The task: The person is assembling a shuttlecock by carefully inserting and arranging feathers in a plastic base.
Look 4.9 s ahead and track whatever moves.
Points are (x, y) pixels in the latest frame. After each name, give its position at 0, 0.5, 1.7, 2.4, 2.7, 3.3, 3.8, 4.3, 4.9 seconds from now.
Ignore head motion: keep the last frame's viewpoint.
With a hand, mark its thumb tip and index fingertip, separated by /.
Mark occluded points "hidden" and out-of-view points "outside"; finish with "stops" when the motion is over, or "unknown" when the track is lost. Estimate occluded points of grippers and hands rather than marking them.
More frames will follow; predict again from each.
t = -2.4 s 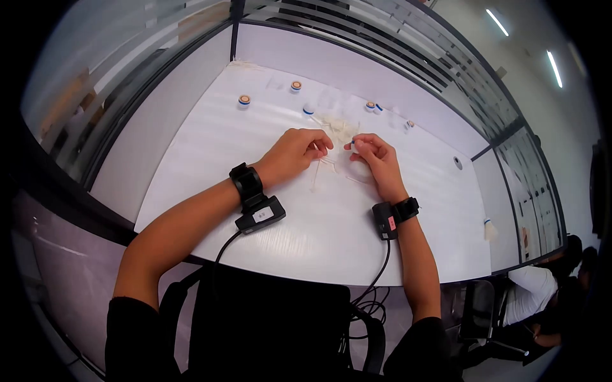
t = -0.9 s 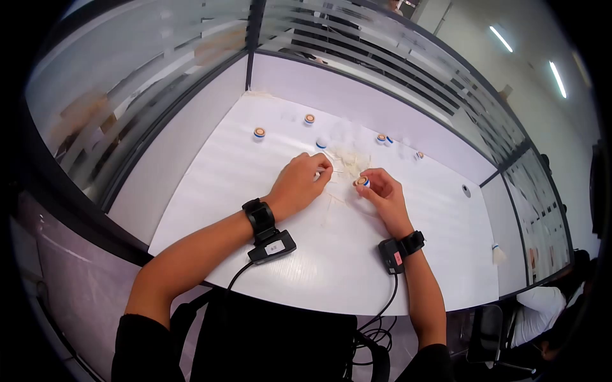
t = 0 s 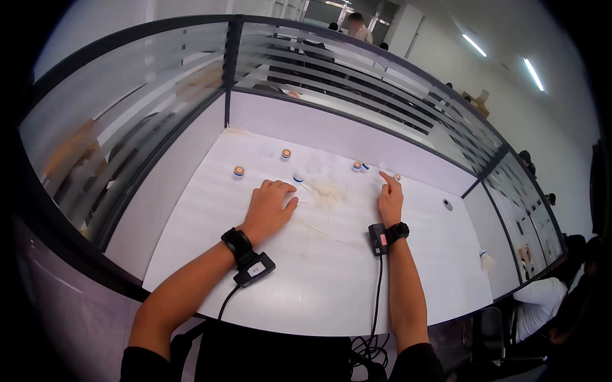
white cork head with blue band: hidden hidden (334, 211) (330, 204) (327, 202) (323, 201) (329, 196) (322, 200) (324, 200)
white plastic shuttlecock frame: hidden hidden (311, 200) (315, 205) (312, 205) (313, 208) (335, 205) (334, 211) (330, 209)
left hand: (295, 201)/(292, 192) (293, 200)/(293, 191) (304, 197)/(312, 192) (312, 202)/(313, 199) (312, 206)/(314, 199) (314, 206)/(312, 199) (318, 202)/(319, 191) (321, 212)/(324, 196) (317, 206)/(322, 195)
right hand: (386, 186)/(381, 174) (387, 185)/(380, 175) (325, 210)/(331, 180) (324, 211)/(321, 194) (324, 208)/(323, 193) (321, 212)/(320, 193) (332, 203)/(329, 190) (330, 207)/(322, 194) (328, 205)/(324, 194)

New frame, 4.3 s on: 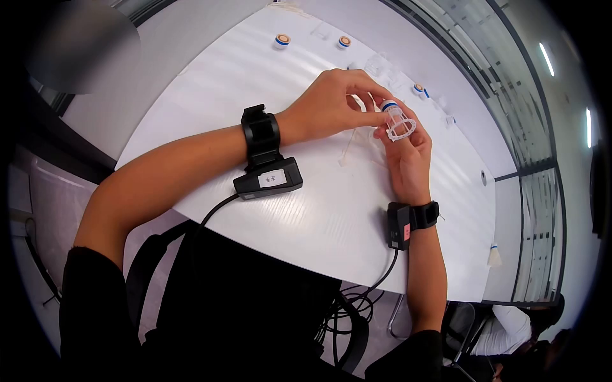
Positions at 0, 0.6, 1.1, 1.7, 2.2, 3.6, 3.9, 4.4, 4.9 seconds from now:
white plastic shuttlecock frame: (399, 125) (393, 121) (390, 109) (370, 83) (373, 81) (381, 128) stops
left hand: (383, 119)/(391, 101) (380, 110)/(387, 100) (382, 106)/(379, 104) (368, 85)/(364, 72) (370, 101)/(374, 72) (379, 151)/(374, 131) stops
right hand: (397, 118)/(387, 99) (394, 115)/(389, 100) (389, 121)/(389, 115) (363, 137)/(366, 128) (396, 120)/(391, 116) (405, 116)/(404, 113) (405, 115)/(404, 112) (403, 116)/(403, 119) (397, 117)/(402, 119)

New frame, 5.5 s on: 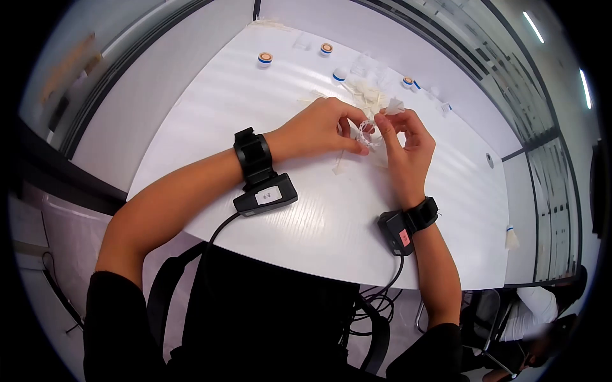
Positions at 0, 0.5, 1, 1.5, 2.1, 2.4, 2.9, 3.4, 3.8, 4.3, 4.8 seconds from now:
white plastic shuttlecock frame: (369, 134) (369, 132) (370, 133) (369, 135) (367, 135) (369, 133) (359, 104) (349, 95) (347, 95) (348, 95) (350, 99)
white feather: (392, 108) (392, 108) (390, 108) (383, 111) (380, 116) (383, 115) (365, 87) (354, 73) (350, 73) (353, 74) (359, 80)
white feather: (339, 162) (339, 162) (339, 162) (339, 162) (339, 162) (339, 162) (339, 162) (339, 162) (339, 162) (343, 153) (375, 125)
left hand: (368, 154)/(365, 137) (367, 154)/(365, 134) (368, 153)/(366, 130) (367, 154)/(365, 134) (366, 152)/(369, 131) (366, 150)/(364, 130) (368, 125)/(352, 108) (360, 110)/(346, 96) stops
right hand: (378, 120)/(382, 119) (377, 119)/(379, 122) (381, 116)/(384, 120) (377, 120)/(378, 122) (374, 122)/(377, 127) (379, 120)/(378, 123) (376, 133)/(380, 130) (362, 138)/(362, 129) (340, 174)/(352, 124) (342, 171)/(354, 126) (376, 124)/(381, 108)

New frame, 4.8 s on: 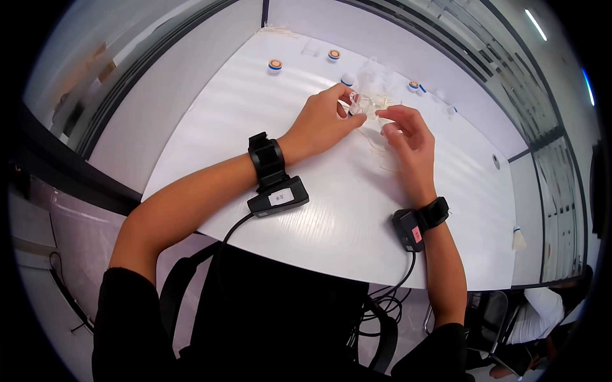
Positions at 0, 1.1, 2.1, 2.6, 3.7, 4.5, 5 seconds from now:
white cork head with blue band: (351, 112) (359, 122) (356, 121) (351, 114) hidden (372, 108) (378, 120)
white plastic shuttlecock frame: (358, 104) (368, 120) (362, 117) (357, 107) (362, 103) (375, 106) (382, 118)
white feather: (366, 85) (378, 104) (374, 102) (365, 88) (366, 85) (383, 88) (393, 102)
white feather: (382, 129) (403, 116) hidden hidden hidden (397, 113) (406, 123)
left hand: (366, 117)/(355, 100) (364, 135)/(364, 113) (366, 130)/(360, 111) (367, 121)/(353, 105) (368, 115)/(359, 101) (374, 120)/(374, 100) (376, 130)/(380, 109)
right hand: (382, 128)/(388, 112) (423, 111)/(393, 109) (406, 115)/(390, 113) (371, 142)/(376, 129) (394, 125)/(394, 120) (401, 118)/(393, 110) (398, 120)/(390, 113)

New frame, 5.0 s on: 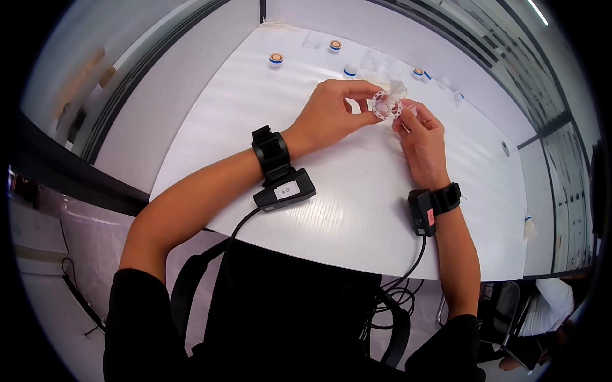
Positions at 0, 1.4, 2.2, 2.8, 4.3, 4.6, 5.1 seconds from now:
white cork head with blue band: (382, 108) (380, 96) (384, 99) (380, 93) (385, 101) (387, 113) (389, 120)
white plastic shuttlecock frame: (386, 106) (379, 98) (383, 101) (379, 95) (386, 100) (389, 111) (391, 118)
white feather: (396, 90) (390, 87) (394, 89) (387, 81) (391, 81) (395, 90) (398, 98)
white feather: (410, 110) (410, 100) (412, 96) (406, 95) (410, 100) (416, 101) (418, 98)
left hand: (380, 118)/(383, 97) (379, 110)/(380, 85) (381, 112)/(381, 90) (379, 108)/(379, 84) (379, 115)/(382, 89) (384, 127)/(386, 106) (387, 135)/(389, 113)
right hand: (403, 107)/(395, 101) (411, 103)/(404, 100) (414, 102)/(405, 98) (417, 103)/(408, 99) (405, 107)/(395, 99) (406, 105)/(397, 97) (412, 103)/(403, 99)

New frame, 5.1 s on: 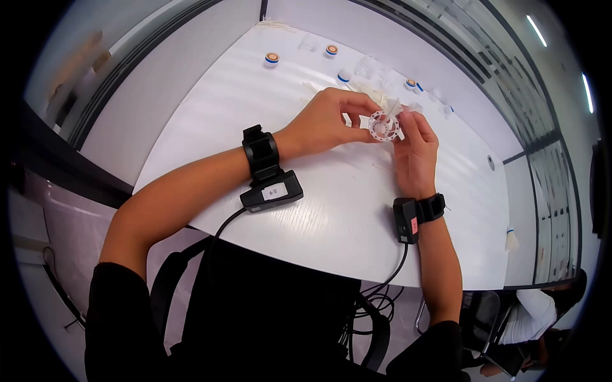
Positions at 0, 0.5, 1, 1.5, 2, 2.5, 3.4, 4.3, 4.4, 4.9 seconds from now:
white feather: (411, 109) (411, 111) (412, 111) (408, 102) (415, 101) (415, 101) (401, 104) (397, 105) (396, 105) (393, 106)
left hand: (378, 142)/(381, 121) (375, 144)/(381, 121) (375, 145)/(382, 121) (378, 135)/(380, 115) (379, 138)/(379, 118) (377, 143)/(369, 124) stops
right hand: (404, 113)/(396, 109) (411, 112)/(402, 106) (411, 111)/(403, 105) (396, 114)/(389, 108) (404, 113)/(398, 107) (401, 113)/(397, 107) (389, 120)/(386, 115) stops

